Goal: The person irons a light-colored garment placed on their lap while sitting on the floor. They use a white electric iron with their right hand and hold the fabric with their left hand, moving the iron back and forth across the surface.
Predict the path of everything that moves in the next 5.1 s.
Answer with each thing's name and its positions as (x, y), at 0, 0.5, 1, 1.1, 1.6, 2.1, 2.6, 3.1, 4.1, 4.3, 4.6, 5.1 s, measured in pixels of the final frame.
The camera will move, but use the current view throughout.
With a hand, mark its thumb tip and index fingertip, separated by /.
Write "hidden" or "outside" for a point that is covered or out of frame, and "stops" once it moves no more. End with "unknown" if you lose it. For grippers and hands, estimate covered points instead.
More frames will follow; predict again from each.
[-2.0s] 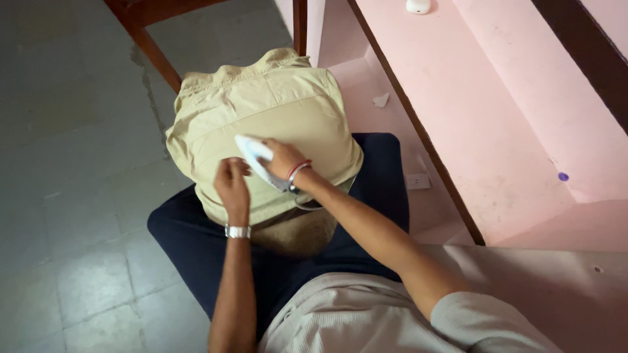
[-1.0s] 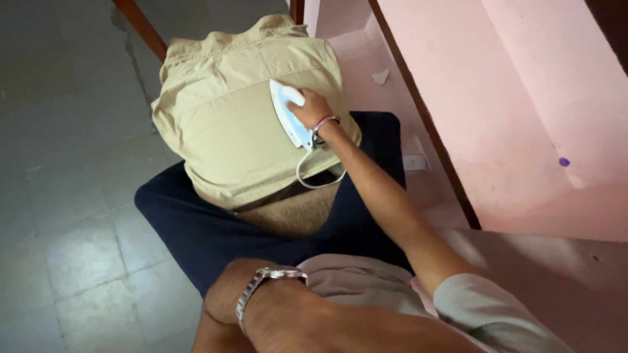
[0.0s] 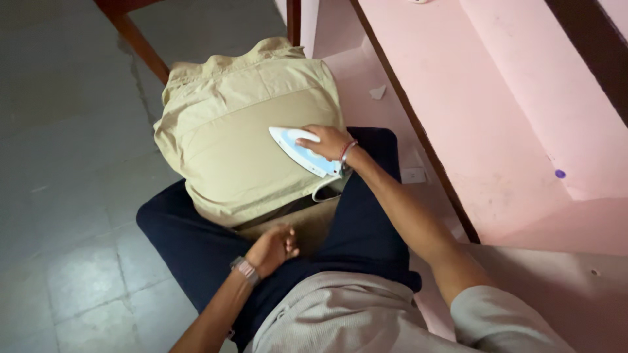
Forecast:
white and blue electric iron: (305, 152) (307, 115) (316, 145) (312, 157) (326, 128) (279, 156) (274, 149) (259, 138) (229, 171) (230, 182) (209, 150) (218, 183)
left hand: (286, 223)/(290, 235) (243, 171)/(237, 162) (244, 156)/(221, 138) (243, 155)/(220, 137) (244, 156)/(221, 137) (241, 156)/(230, 144) (277, 148)/(258, 129) (259, 127)/(239, 110) (223, 165)/(201, 149) (225, 177)/(204, 161) (195, 129)/(176, 117) (209, 174)/(186, 162)
right hand: (298, 140)/(301, 133) (302, 92)/(307, 99) (314, 132)/(323, 132) (310, 145)/(317, 138) (333, 103)/(330, 116) (282, 137)/(275, 141) (304, 134)/(308, 122) (288, 141)/(300, 120) stops

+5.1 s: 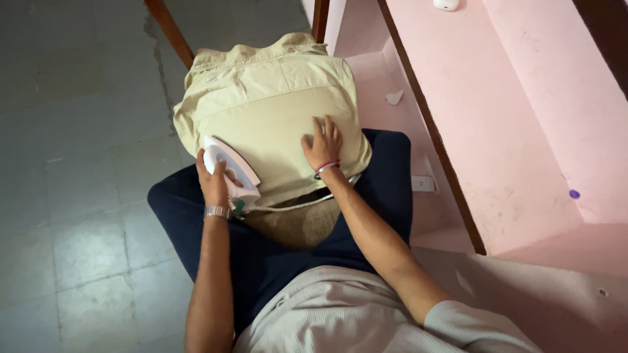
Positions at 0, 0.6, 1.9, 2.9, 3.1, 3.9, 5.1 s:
white and blue electric iron: (231, 172) (218, 151) (282, 159) (264, 164) (257, 153) (235, 169) (278, 149)
left hand: (223, 162)/(202, 148) (204, 127)/(184, 113) (286, 158)/(272, 132) (264, 161)/(246, 138) (253, 144)/(238, 124) (226, 159)/(209, 142) (286, 140)/(260, 125)

